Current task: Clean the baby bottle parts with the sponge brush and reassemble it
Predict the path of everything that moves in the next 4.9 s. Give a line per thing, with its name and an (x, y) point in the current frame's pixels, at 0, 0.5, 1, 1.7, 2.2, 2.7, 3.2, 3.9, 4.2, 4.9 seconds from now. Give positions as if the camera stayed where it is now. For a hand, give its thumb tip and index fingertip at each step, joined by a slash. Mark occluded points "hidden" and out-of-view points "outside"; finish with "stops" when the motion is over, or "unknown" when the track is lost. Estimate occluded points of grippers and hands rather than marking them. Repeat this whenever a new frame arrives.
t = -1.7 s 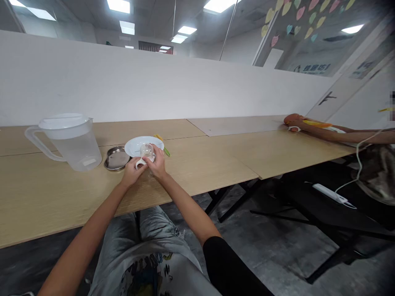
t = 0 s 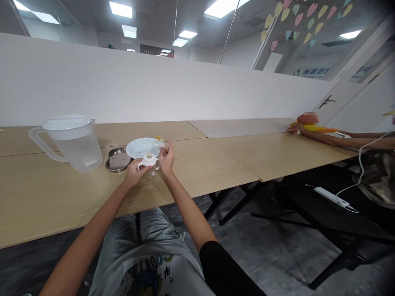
right hand: (162, 151)/(167, 140) (162, 152)/(160, 147) (159, 149)/(154, 151) (160, 148)/(155, 149) (144, 160)/(149, 156) stops

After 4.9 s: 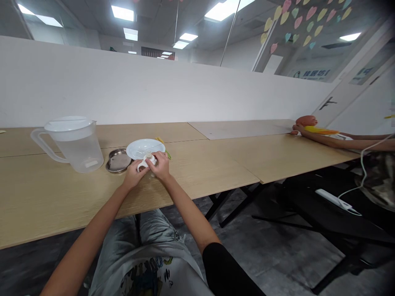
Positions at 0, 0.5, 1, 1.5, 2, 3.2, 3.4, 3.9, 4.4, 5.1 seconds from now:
white screw collar ring: (150, 159) (150, 159) (150, 159) (149, 158) (149, 158) (149, 155) (150, 155) (151, 151) (154, 127) (150, 139)
right hand: (146, 159)/(150, 157) (147, 159)/(150, 157) (147, 158)/(149, 157) (143, 162)/(149, 157) (158, 153)/(156, 147) (147, 163)/(149, 150) (148, 163)/(150, 150) (149, 158)/(152, 146) (151, 132)/(157, 120) (148, 143)/(151, 134)

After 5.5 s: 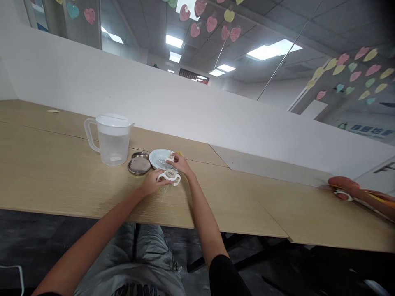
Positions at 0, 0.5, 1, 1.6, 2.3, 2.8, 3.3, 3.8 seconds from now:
white screw collar ring: (171, 158) (176, 158) (178, 158) (176, 164) (173, 166) stops
clear pitcher with white lid: (114, 140) (114, 140) (114, 140) (114, 140) (114, 140) (114, 140) (127, 138) (143, 135)
left hand: (172, 181)/(171, 174) (172, 180)/(171, 174) (172, 180)/(171, 173) (172, 181)/(169, 170) (156, 169)/(156, 164) (88, 150)/(76, 147) unknown
right hand: (166, 161)/(169, 157) (171, 161)/(175, 156) (175, 161)/(178, 154) (171, 163)/(175, 166) (174, 167)/(176, 173) (189, 177)/(186, 178) (199, 218)/(194, 210) (199, 219)/(194, 211)

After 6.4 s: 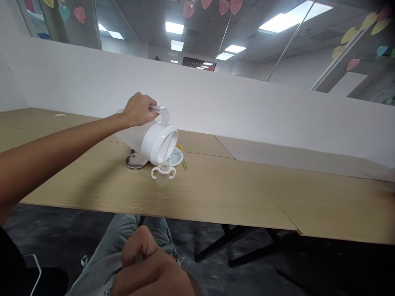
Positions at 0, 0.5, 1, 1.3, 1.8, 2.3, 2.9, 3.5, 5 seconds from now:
clear bottle cap: hidden hidden hidden hidden hidden hidden hidden (159, 138) (162, 150)
clear pitcher with white lid: (150, 138) (108, 124) (108, 134) (112, 137) stops
yellow sponge brush with green handle: (183, 158) (183, 158) (183, 158) (183, 157) (196, 155) (198, 144) (182, 144) (182, 146) (183, 152)
left hand: (152, 114)/(151, 118) (90, 100)/(95, 115) (102, 118)/(99, 133) (88, 121)/(93, 135) (93, 129)/(92, 130) (112, 128)/(100, 115) (163, 160)/(165, 154) (156, 132)/(157, 133) (162, 148)/(162, 145)

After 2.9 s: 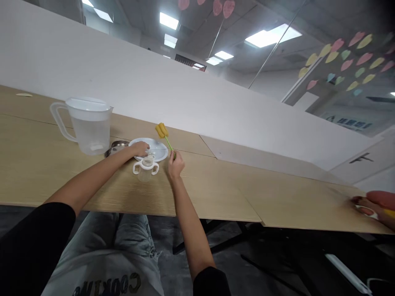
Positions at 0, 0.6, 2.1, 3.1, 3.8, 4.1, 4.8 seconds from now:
clear bottle cap: hidden (144, 131) (146, 144) hidden (145, 150) stops
clear silicone nipple: hidden hidden hidden (149, 150) (150, 134) (153, 130) (155, 126)
yellow sponge brush with green handle: (167, 139) (167, 141) (168, 147) (167, 147) (171, 144) (168, 144) (166, 144)
left hand: (147, 155)/(149, 149) (141, 125)/(142, 127) (147, 143)/(147, 140) (142, 157)/(144, 157) (154, 134)/(158, 132) (155, 128)/(157, 124) (156, 127)/(156, 129)
right hand: (173, 152)/(171, 153) (172, 152)/(171, 155) (183, 154)/(178, 158) stops

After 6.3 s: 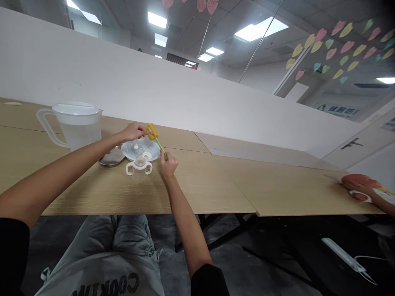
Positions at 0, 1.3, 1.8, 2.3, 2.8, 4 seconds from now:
clear bottle cap: (138, 150) (138, 150) (138, 150) (139, 147) (137, 133) (139, 136)
clear silicone nipple: (147, 130) (117, 143) hidden hidden hidden hidden
yellow sponge brush with green handle: (158, 141) (155, 142) (154, 143) (156, 143) (153, 144) (150, 148)
left hand: (148, 133)/(146, 137) (117, 145)/(115, 143) (122, 143)/(119, 141) (140, 151)/(141, 144) (139, 129)/(139, 133) (141, 133)/(137, 130)

